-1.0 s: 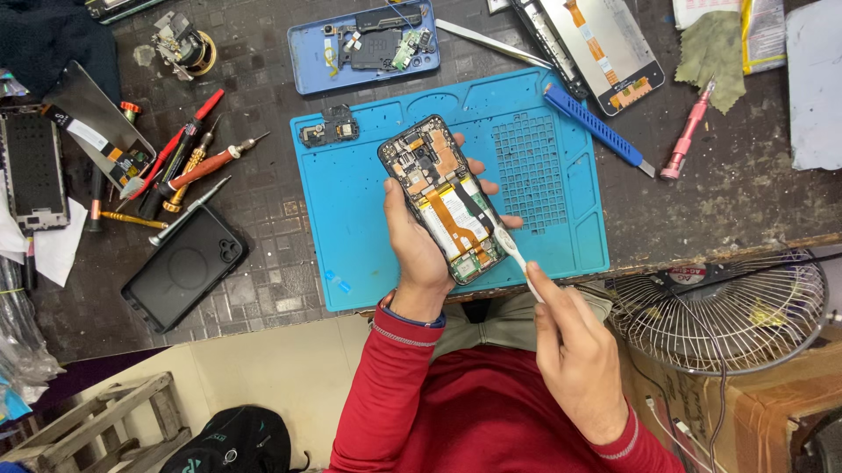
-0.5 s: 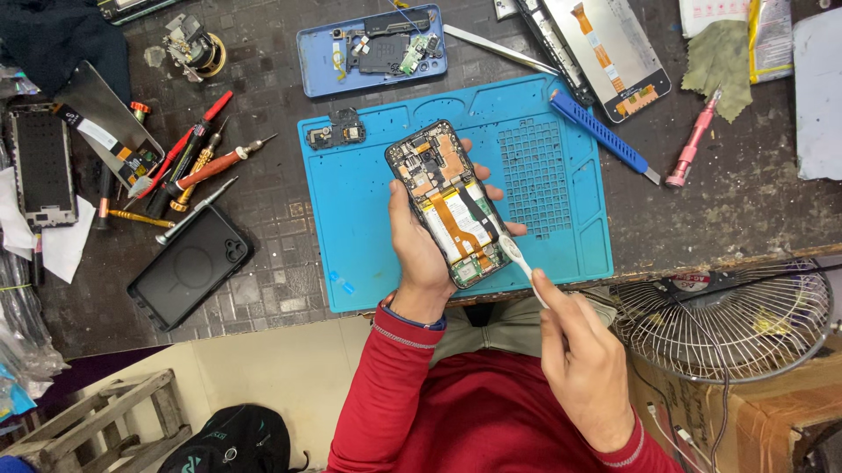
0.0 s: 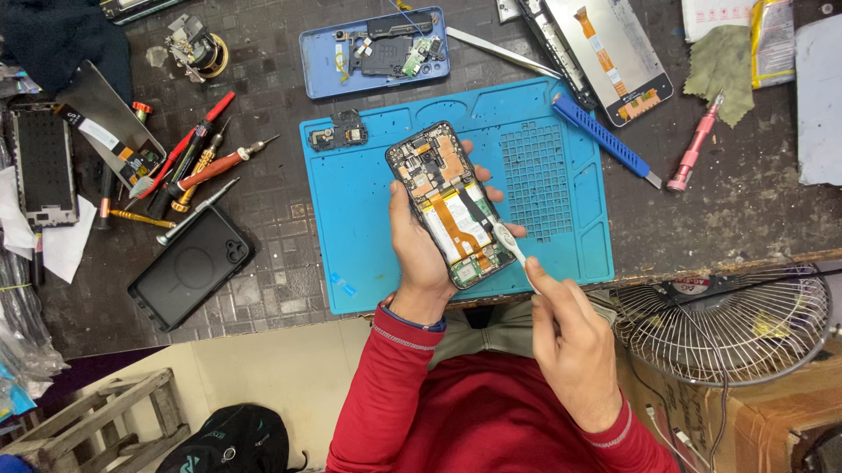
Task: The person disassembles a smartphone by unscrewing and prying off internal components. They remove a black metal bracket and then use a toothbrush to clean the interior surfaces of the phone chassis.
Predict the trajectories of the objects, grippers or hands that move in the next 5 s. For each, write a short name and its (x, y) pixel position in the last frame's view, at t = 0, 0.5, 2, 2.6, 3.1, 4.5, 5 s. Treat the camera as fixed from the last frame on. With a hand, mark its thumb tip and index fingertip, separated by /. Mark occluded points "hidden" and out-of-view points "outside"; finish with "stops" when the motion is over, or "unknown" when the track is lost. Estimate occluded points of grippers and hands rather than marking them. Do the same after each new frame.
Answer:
orange and white toothbrush: (534, 285) (532, 283) (566, 308) (544, 299) (603, 247) (608, 167) (608, 167)
left hand: (396, 178)/(464, 144) (394, 179)/(462, 145) (388, 182)/(456, 146) (391, 184)/(459, 145) (386, 181)/(452, 144) (390, 176)/(460, 143) (418, 179)/(488, 156)
right hand: (540, 303)/(534, 261) (538, 300)/(532, 257) (569, 323)/(572, 282) (554, 331)/(544, 277) (603, 266)/(609, 220) (502, 267)/(508, 246) (492, 284)/(503, 255)

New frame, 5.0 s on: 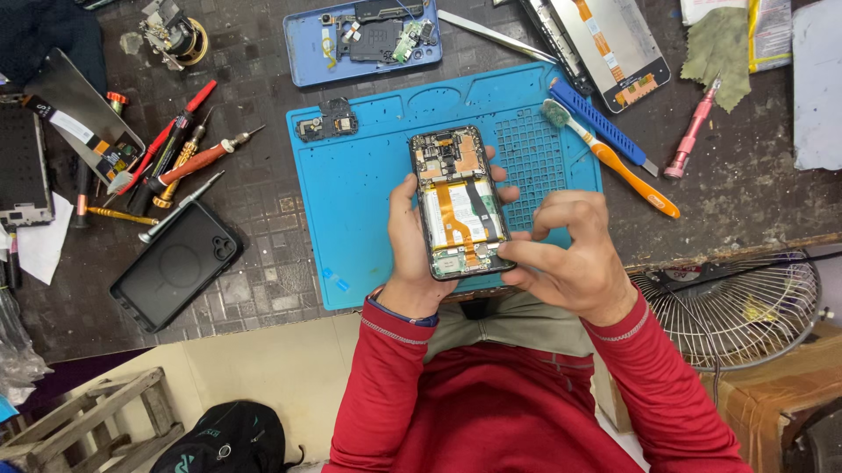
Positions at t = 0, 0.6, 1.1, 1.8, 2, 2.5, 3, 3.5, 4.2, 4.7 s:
opened smartphone with exposed internals: (460, 202) (467, 204) (468, 204) (467, 202) (466, 201) (468, 205) (466, 201) (444, 207) (437, 252) (433, 245)
left hand: (414, 170)/(485, 146) (424, 170)/(494, 150) (424, 170)/(495, 151) (424, 170)/(497, 151) (427, 169)/(498, 151) (428, 172)/(498, 153) (423, 169)/(493, 147) (385, 197)/(443, 138) (361, 277)/(430, 182) (355, 260)/(427, 161)
right hand: (492, 278)/(503, 248) (494, 287)/(501, 249) (476, 294)/(484, 246) (485, 291)/(494, 249) (479, 287)/(488, 246) (477, 276)/(496, 242) (490, 268)/(508, 238) (517, 256)/(534, 245) (525, 278)/(541, 277) (519, 275)/(537, 262)

